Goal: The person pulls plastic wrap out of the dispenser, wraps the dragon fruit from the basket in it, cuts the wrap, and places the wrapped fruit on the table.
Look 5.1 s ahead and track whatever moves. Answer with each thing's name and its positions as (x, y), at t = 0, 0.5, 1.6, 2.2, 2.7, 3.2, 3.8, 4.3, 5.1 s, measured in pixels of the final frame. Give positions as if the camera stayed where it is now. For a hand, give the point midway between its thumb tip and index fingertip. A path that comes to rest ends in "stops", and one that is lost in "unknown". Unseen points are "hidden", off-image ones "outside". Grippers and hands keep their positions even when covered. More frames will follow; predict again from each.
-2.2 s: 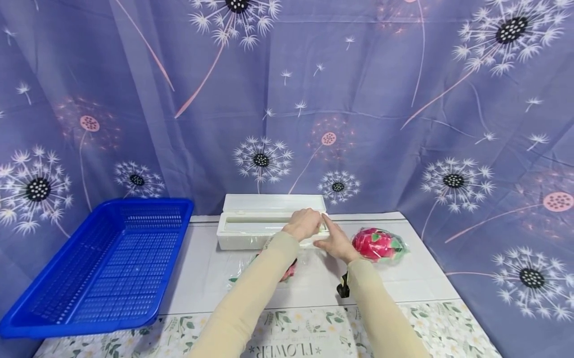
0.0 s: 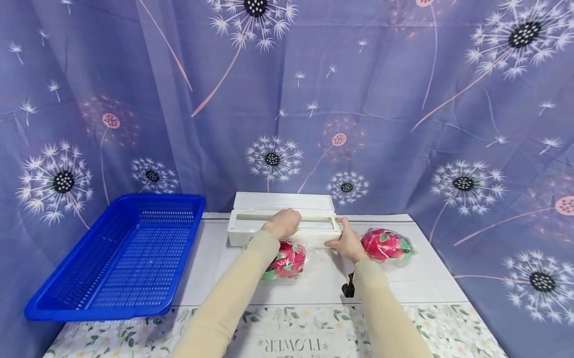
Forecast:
small green sliding cutter: hidden hidden (270, 229) (264, 229) (260, 228) (255, 227) (241, 227) (233, 226) (232, 227)
left hand: (296, 228) (289, 228) (274, 231) (266, 230) (261, 230) (256, 230) (242, 229) (236, 228) (233, 226)

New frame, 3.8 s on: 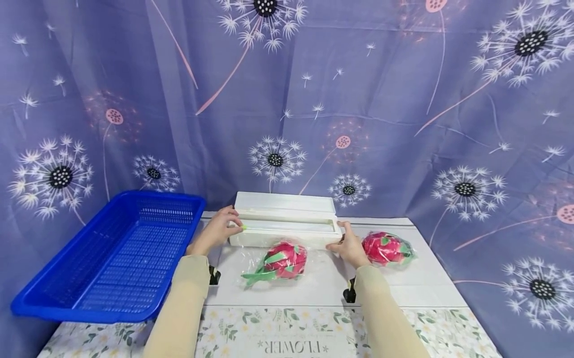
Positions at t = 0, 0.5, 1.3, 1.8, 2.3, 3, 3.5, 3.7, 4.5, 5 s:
sheet of clear plastic wrap: (283, 248) (283, 248) (283, 248) (283, 248) (285, 247) (285, 246) (286, 248) (286, 249) (292, 252) (295, 250)
left hand: (244, 229) (238, 228) (235, 225) (230, 230) (244, 237) (253, 233) (262, 242) (267, 246) (287, 276) (283, 261)
right hand: (335, 235) (336, 235) (336, 234) (338, 237) (330, 244) (324, 246) (318, 246) (316, 248) (307, 256) (309, 255)

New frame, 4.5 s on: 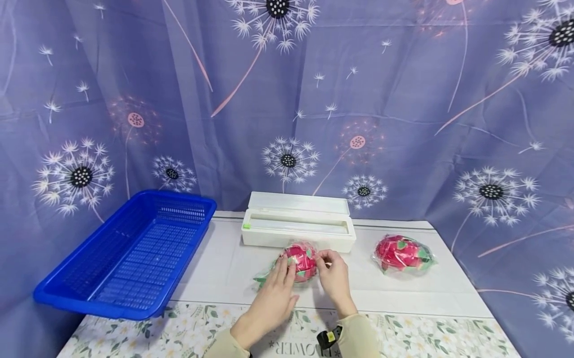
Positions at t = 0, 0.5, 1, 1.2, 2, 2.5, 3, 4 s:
left hand: (299, 278) (294, 262) (297, 251) (303, 255) (297, 254) (269, 278) (257, 281) (256, 278)
right hand: (319, 257) (321, 257) (315, 240) (309, 239) (311, 244) stops

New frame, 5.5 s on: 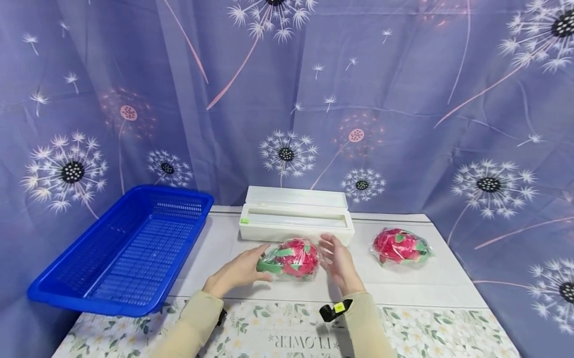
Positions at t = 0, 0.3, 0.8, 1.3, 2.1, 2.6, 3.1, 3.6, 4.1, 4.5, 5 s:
left hand: (275, 260) (294, 256) (304, 259) (296, 255) (298, 258) (292, 255) (290, 257) (271, 266) (271, 270) (271, 267) (279, 263)
right hand: (328, 237) (331, 244) (318, 244) (325, 240) (312, 239) (301, 238) (308, 237) (316, 258) (317, 256) (316, 252) (324, 249)

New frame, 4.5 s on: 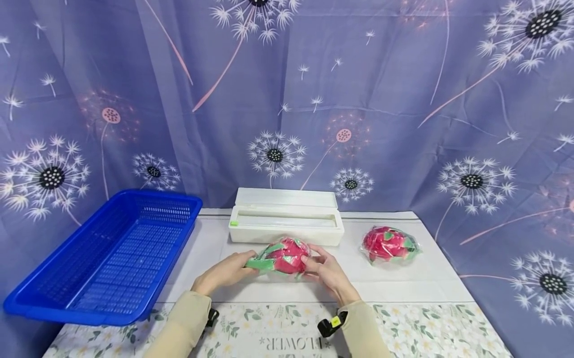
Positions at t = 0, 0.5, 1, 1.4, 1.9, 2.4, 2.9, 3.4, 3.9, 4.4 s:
pink dragon fruit with long green tips: (285, 256) (291, 253) (313, 252) (331, 256) (356, 265) (393, 273) (408, 281) (415, 286) stops
sheet of clear plastic wrap: (285, 251) (291, 248) (313, 247) (331, 251) (356, 260) (393, 269) (408, 276) (415, 281) stops
left hand: (262, 269) (269, 264) (294, 260) (311, 264) (332, 275) (364, 283) (380, 293) (386, 292) (387, 299) (383, 295)
right hand: (306, 252) (314, 249) (338, 250) (357, 254) (381, 264) (420, 275) (437, 283) (448, 287) (449, 290) (448, 283)

